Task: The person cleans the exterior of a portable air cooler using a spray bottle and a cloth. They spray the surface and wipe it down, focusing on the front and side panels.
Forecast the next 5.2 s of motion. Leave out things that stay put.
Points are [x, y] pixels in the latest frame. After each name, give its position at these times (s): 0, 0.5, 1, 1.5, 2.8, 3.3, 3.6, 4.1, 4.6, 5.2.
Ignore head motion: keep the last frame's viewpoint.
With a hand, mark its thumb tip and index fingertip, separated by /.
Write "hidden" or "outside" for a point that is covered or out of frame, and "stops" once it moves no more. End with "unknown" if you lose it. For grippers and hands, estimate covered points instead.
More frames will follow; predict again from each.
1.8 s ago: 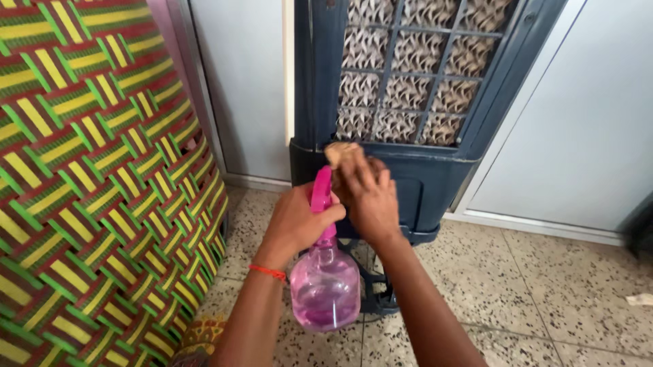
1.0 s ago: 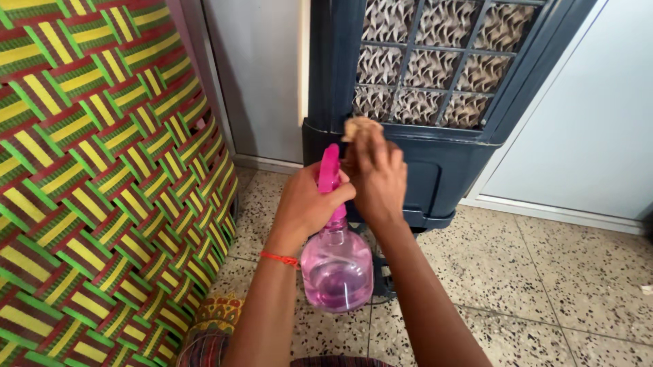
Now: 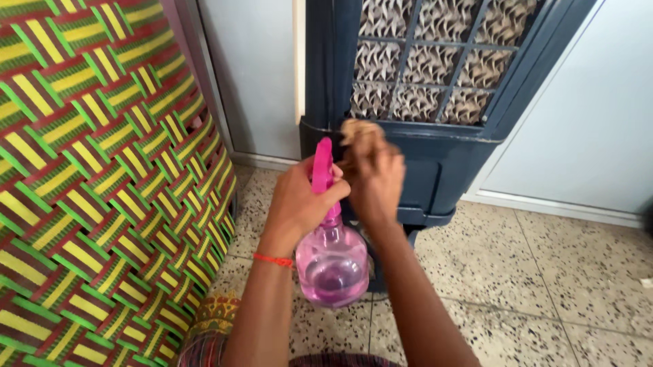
pink spray bottle: [332, 241] [325, 244] [327, 245] [324, 244] [326, 241] [333, 245] [365, 251] [368, 249] [370, 257] [366, 260]
tan-orange cloth: [358, 140] [355, 143] [413, 164] [341, 170] [376, 126] [376, 144] [361, 143] [436, 146] [382, 139] [404, 158]
left hand: [345, 185]/[334, 178] [340, 189]/[329, 182] [341, 190]/[329, 183] [338, 193]/[329, 180] [343, 186]/[330, 177] [354, 190]/[341, 179] [390, 196]/[377, 180] [397, 205]/[379, 194] [392, 210]/[379, 197] [388, 208]/[378, 196]
right hand: [355, 168]/[361, 136] [351, 177]/[354, 141] [394, 178]/[422, 148] [328, 194]/[329, 174] [330, 147]/[319, 127] [397, 169]/[369, 133] [370, 169]/[374, 130] [423, 161]/[456, 127] [383, 162]/[399, 124] [396, 170]/[420, 140]

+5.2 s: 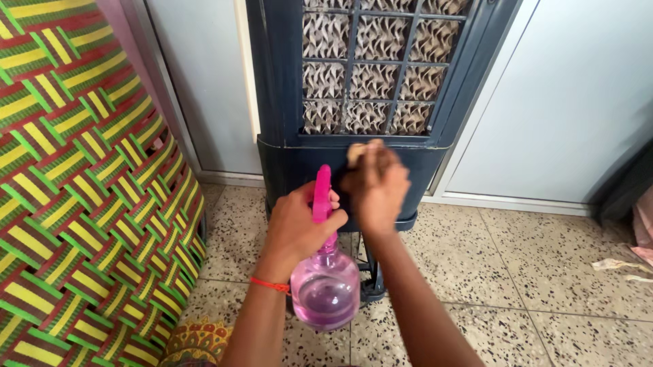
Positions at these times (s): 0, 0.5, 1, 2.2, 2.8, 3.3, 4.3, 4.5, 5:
pink spray bottle: [325, 264] [354, 264] [358, 267] [341, 269] [331, 264] [335, 265] [319, 262] stops
tan-orange cloth: [359, 162] [424, 160] [409, 169] [422, 194] [365, 211] [390, 204] [386, 211] [367, 214] [377, 227]
left hand: [343, 212]/[333, 201] [374, 212]/[363, 201] [382, 218]/[369, 205] [363, 218]/[350, 207] [351, 213]/[343, 192] [355, 216]/[342, 202] [335, 215]/[323, 203] [337, 211]/[322, 190] [337, 214]/[323, 204]
right hand: [353, 174]/[372, 144] [421, 171]/[440, 136] [404, 164]/[441, 138] [435, 180]/[459, 161] [327, 197]/[329, 173] [373, 200]/[381, 174] [361, 201]/[375, 171] [329, 197]/[340, 171] [327, 229]/[321, 213]

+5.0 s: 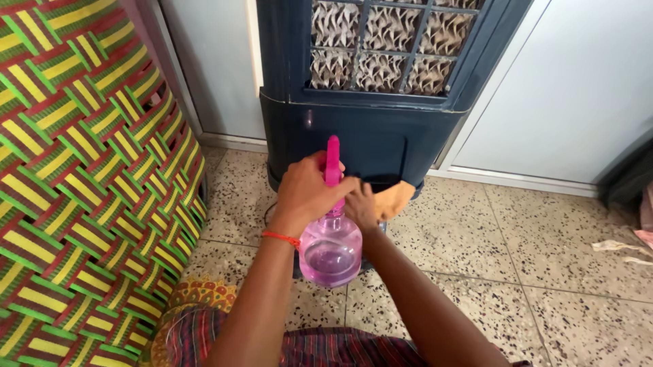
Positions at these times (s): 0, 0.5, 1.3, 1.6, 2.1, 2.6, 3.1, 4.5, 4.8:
pink spray bottle: [332, 226] [330, 224] [322, 226] [320, 226] [319, 229] [322, 231] [320, 229] [327, 228] [329, 229]
tan-orange cloth: [388, 200] [427, 183] [406, 174] [387, 180] [372, 194] [438, 208] [404, 179] [445, 219] [430, 221]
left hand: [353, 180]/[337, 170] [350, 179]/[338, 169] [343, 182]/[329, 172] [340, 180]/[326, 168] [339, 181]/[325, 175] [341, 187]/[325, 180] [341, 186]/[325, 176] [347, 184]/[330, 176] [350, 187]/[332, 177]
right hand: [337, 200]/[331, 183] [397, 175]/[399, 142] [384, 164]/[391, 134] [342, 169]/[341, 141] [328, 198]/[322, 177] [395, 197]/[378, 173] [363, 170]/[369, 139] [408, 210]/[403, 180] [389, 197]/[390, 188]

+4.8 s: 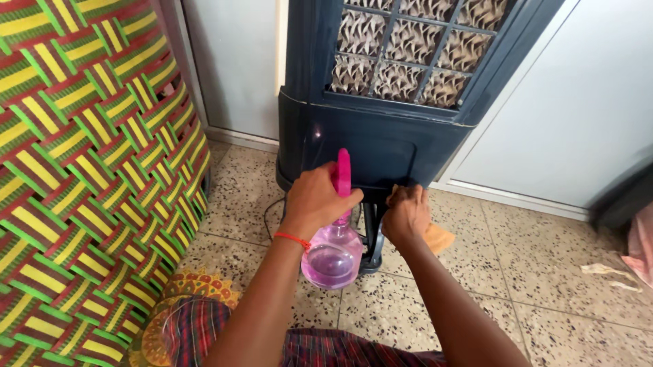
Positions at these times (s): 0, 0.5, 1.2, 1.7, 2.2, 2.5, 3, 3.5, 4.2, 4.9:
pink spray bottle: [334, 232] [334, 233] [334, 230] [310, 224] [306, 227] [301, 227] [294, 225] [295, 225] [322, 223] [334, 231]
tan-orange cloth: [431, 231] [387, 209] [405, 186] [381, 184] [371, 208] [373, 192] [358, 179] [366, 163] [372, 169] [411, 197]
left hand: [358, 192]/[340, 182] [360, 194]/[342, 181] [356, 192]/[341, 182] [329, 182]/[315, 168] [327, 183]/[311, 173] [322, 185]/[306, 172] [316, 186]/[300, 166] [315, 183]/[299, 172] [342, 181]/[329, 165] [358, 188]/[342, 172]
right hand: [392, 206]/[394, 197] [340, 194]/[337, 175] [403, 180]/[406, 161] [349, 171]/[359, 142] [322, 203]/[319, 177] [322, 182]/[311, 159] [311, 176]/[306, 151] [326, 154]/[317, 128] [334, 155]/[334, 122] [443, 162]/[457, 166]

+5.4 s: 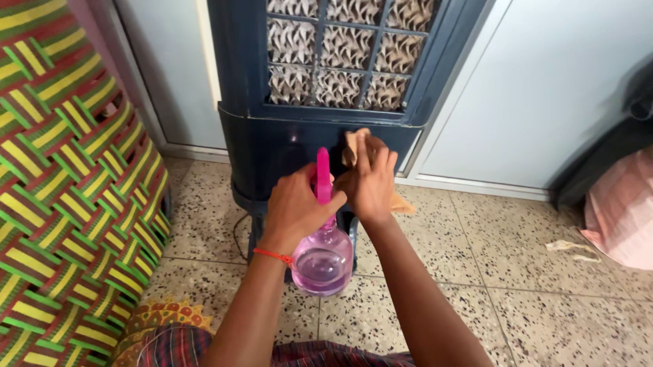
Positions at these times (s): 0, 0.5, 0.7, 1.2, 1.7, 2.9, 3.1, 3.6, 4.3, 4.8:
pink spray bottle: [322, 236] [329, 235] [325, 236] [322, 237] [308, 236] [328, 240] [329, 240] [331, 242] [337, 244] [331, 241]
tan-orange cloth: [367, 173] [379, 206] [383, 199] [389, 195] [356, 192] [386, 186] [397, 211] [406, 216] [383, 202] [391, 181]
left hand: [342, 194]/[328, 178] [347, 193]/[334, 175] [344, 192]/[331, 178] [342, 193]/[328, 178] [331, 190]/[313, 171] [350, 197]/[336, 179] [352, 195]/[335, 181] [355, 198]/[339, 183] [359, 202]/[344, 187] [351, 199]/[337, 182]
right hand: [352, 169]/[363, 131] [378, 175]/[409, 167] [374, 182]/[402, 167] [362, 188]/[365, 157] [304, 183]/[306, 157] [381, 201]/[380, 166] [373, 218]/[358, 188] [375, 228]/[360, 195] [375, 228]/[382, 184] [388, 186]/[396, 158]

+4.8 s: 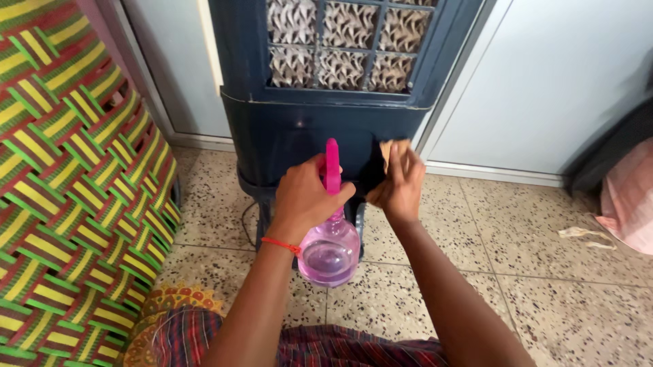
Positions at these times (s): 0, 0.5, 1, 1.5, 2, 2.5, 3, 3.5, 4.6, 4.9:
pink spray bottle: [330, 227] [308, 230] [305, 235] [303, 235] [295, 237] [300, 243] [316, 257] [321, 281] [313, 298] [310, 301]
tan-orange cloth: [391, 168] [362, 199] [370, 204] [351, 214] [364, 214] [373, 240] [383, 270] [377, 282] [353, 286] [353, 275]
left hand: [350, 186]/[335, 169] [331, 189]/[317, 175] [325, 195]/[309, 185] [327, 196]/[310, 183] [314, 203]/[297, 189] [321, 212]/[304, 196] [338, 244]/[327, 225] [335, 267]/[315, 245] [317, 294]/[293, 275] [315, 307]/[284, 282]
right hand: [387, 173]/[395, 145] [336, 214]/[330, 179] [359, 206]/[338, 183] [304, 195]/[304, 181] [352, 215]/[340, 177] [375, 216]/[365, 186] [353, 238]/[349, 236] [347, 254]/[352, 251] [332, 257]/[331, 256] [328, 248]/[327, 246]

